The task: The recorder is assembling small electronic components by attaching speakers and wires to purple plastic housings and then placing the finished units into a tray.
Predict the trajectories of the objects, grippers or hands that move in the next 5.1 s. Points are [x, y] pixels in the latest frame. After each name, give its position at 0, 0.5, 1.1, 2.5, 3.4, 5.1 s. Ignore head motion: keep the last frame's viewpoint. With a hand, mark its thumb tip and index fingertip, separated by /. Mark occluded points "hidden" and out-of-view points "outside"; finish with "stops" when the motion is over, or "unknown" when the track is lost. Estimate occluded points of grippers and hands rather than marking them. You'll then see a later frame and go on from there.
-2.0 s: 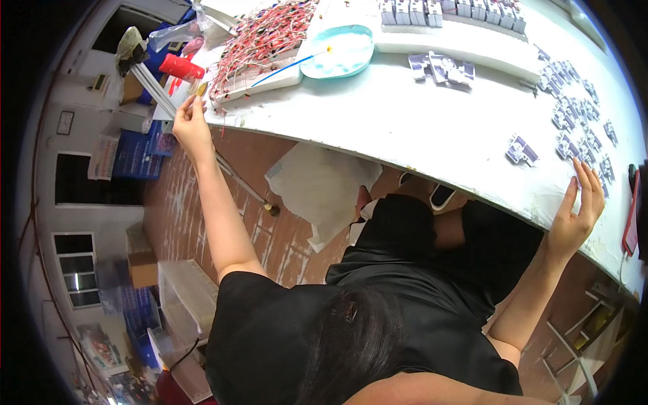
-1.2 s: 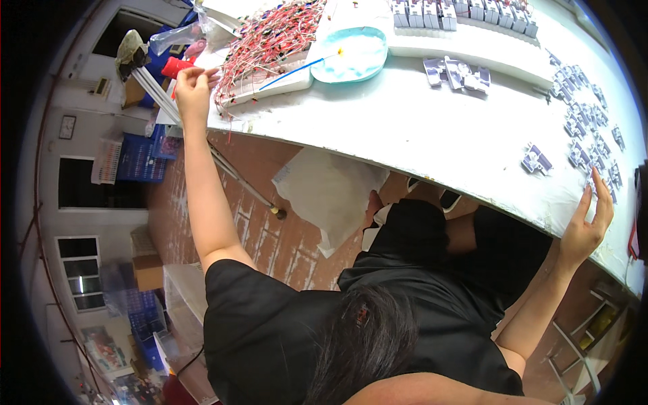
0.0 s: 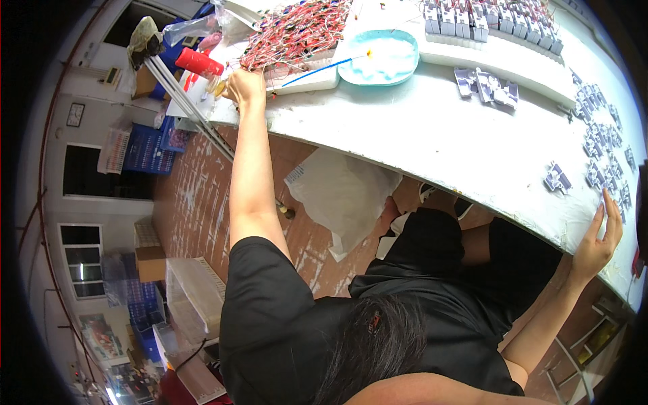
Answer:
left hand: [259, 64]/[249, 72] [245, 75]/[246, 81] [240, 72]/[246, 74] [233, 97]/[234, 104] [209, 99]/[210, 106] [222, 89]/[221, 75]
right hand: [603, 208]/[605, 190] [603, 209]/[604, 192] [601, 210]/[603, 193] [601, 206]/[602, 190] [602, 209]/[604, 191] [256, 91]/[257, 83]

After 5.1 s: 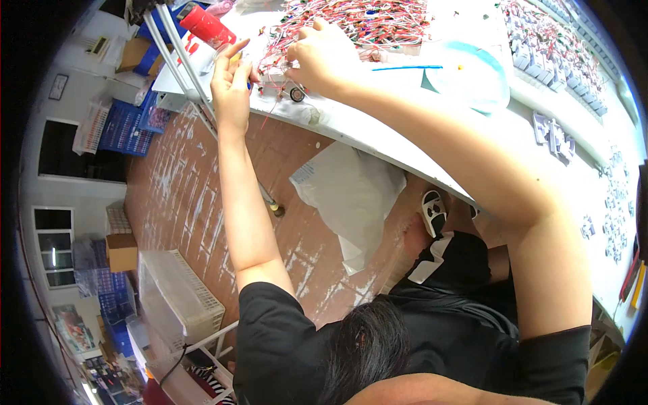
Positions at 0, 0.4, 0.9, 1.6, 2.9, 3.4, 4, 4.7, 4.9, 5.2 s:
wired speaker and blue-capped motor assembly: [283, 81] [284, 75] [290, 69] [296, 75] [299, 71] [301, 68] [304, 71] [308, 72] [304, 71] [302, 70]
left hand: [247, 60]/[249, 41] [258, 68]/[257, 56] [278, 61]/[280, 54] [290, 61]/[286, 54] [289, 64]/[288, 55] [294, 70]/[291, 60] [294, 63]/[296, 56] [296, 62]/[299, 54] [290, 64]/[286, 51] [278, 70]/[281, 57]
right hand: [292, 71]/[294, 61] [279, 56]/[280, 52] [290, 48]/[291, 42] [296, 53]/[301, 49] [297, 48]/[297, 44] [298, 45]/[297, 43] [306, 51]/[305, 46] [311, 55]/[306, 48] [310, 52]/[305, 47] [307, 50]/[303, 48]

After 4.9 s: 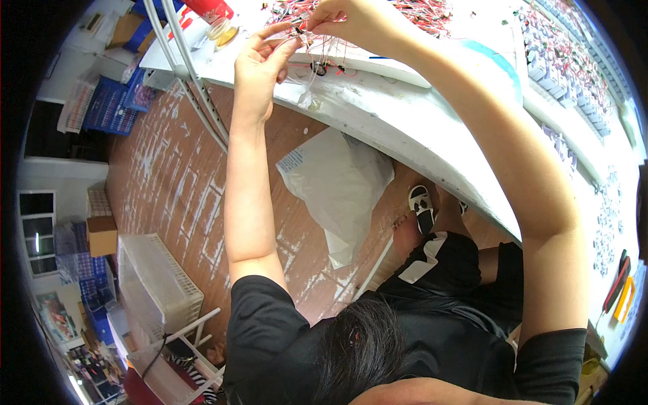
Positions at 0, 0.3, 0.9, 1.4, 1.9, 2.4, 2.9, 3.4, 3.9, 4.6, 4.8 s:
wired speaker and blue-capped motor assembly: [310, 51] [308, 49] [292, 49] [300, 37] [313, 62] [311, 61] [315, 65] [333, 83] [384, 100] [578, 254] [569, 261]
left hand: [296, 41]/[292, 27] [282, 46]/[286, 32] [256, 40]/[253, 35] [282, 43]/[266, 27] [307, 63]/[296, 40] [285, 47]/[277, 35] [305, 76]/[301, 61] [332, 92]/[327, 82] [340, 104]/[341, 94] [578, 276]/[584, 258] [572, 280]/[582, 264]
right hand: [320, 31]/[314, 25] [317, 28]/[312, 25] [294, 28]/[294, 26] [306, 5]/[309, 2] [319, 31]/[321, 28] [319, 26]/[325, 28] [312, 41]/[313, 37] [345, 64]/[342, 54] [419, 78]/[414, 62] [600, 272]/[597, 264] [588, 268]/[588, 259]

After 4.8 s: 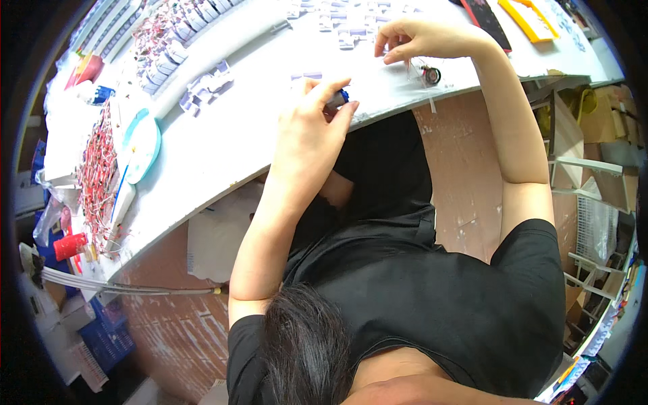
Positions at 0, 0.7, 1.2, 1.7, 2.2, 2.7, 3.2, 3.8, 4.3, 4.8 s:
wired speaker and blue-capped motor assembly: [339, 98] [326, 120] [328, 118] [319, 115] [324, 114] [338, 96] [332, 84] [313, 95] [312, 98] [313, 101]
purple plastic housing base: [306, 78] [306, 78] [306, 78] [306, 78] [306, 78] [306, 78] [306, 78] [300, 109] stops
left hand: [356, 106]/[348, 81] [319, 121]/[313, 109] [319, 126]/[316, 110] [311, 123]/[307, 109] [314, 123]/[312, 107] [321, 108]/[332, 92] [303, 104]/[317, 72] [300, 125]/[290, 70] [304, 124]/[291, 73] [303, 125]/[305, 87]
right hand: [385, 63]/[381, 57] [351, 124]/[349, 111] [340, 127]/[330, 104] [341, 124]/[343, 110] [351, 112]/[350, 88] [343, 94]/[335, 78] [341, 95]/[334, 75] [329, 97]/[321, 84] [331, 101]/[320, 92] [335, 99]/[316, 89]

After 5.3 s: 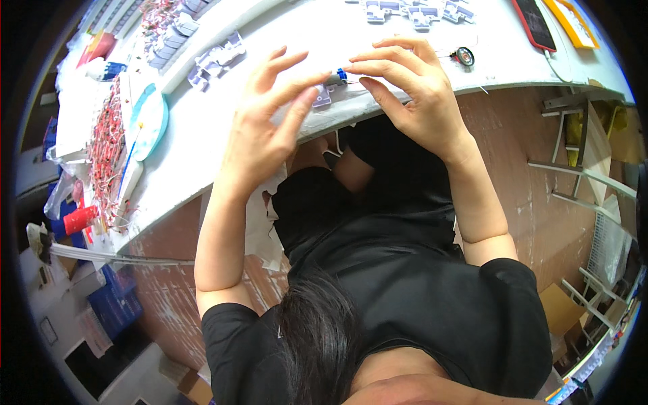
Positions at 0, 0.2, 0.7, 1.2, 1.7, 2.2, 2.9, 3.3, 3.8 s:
wired speaker and blue-capped motor assembly: [338, 77] [338, 78] [334, 81] [335, 82] [335, 80] [344, 76] [355, 75] [391, 64] [427, 57]
purple plastic housing cover: [231, 49] [231, 49] [231, 49] [233, 43] [264, 87] [302, 84] [299, 98] [326, 88] [319, 80]
left hand: [311, 96]/[326, 76] [170, 76]/[175, 49] [194, 79]/[193, 64] [235, 60]/[238, 39] [249, 93]/[239, 68] [289, 111]/[282, 81] [283, 119]/[287, 93] [298, 120]/[306, 97] [310, 108]/[307, 80]
right hand: [366, 81]/[353, 68] [357, 79]/[348, 66] [356, 84]/[349, 73] [357, 84]/[351, 72] [357, 83]/[348, 70] [362, 74]/[362, 58] [370, 69]/[373, 54] [371, 76]/[359, 59] [340, 88]/[324, 66]

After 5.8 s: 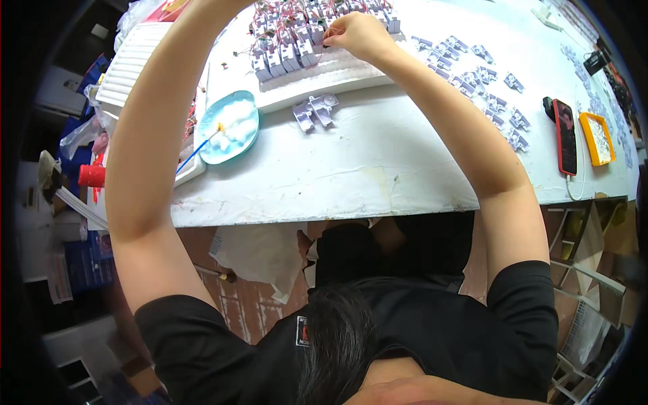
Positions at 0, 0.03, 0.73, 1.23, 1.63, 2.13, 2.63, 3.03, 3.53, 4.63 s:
wired speaker and blue-capped motor assembly: [326, 38] [326, 40] [323, 44] [324, 44] [324, 46] [317, 43] [329, 43] [311, 40] [317, 15] [314, 40]
purple plastic housing base: hidden hidden hidden hidden hidden hidden hidden hidden outside [313, 47]
purple plastic housing cover: hidden hidden hidden hidden hidden hidden hidden hidden outside [310, 40]
left hand: outside outside outside outside outside outside outside outside outside [317, 47]/[306, 36]
right hand: [326, 42]/[329, 35] [326, 43]/[329, 37] [328, 45]/[330, 40] [320, 38]/[328, 38] [322, 38]/[329, 39] [318, 39]/[323, 36] [322, 48]/[331, 40] [312, 50]/[325, 52] [325, 23]/[325, 24] [308, 38]/[317, 44]

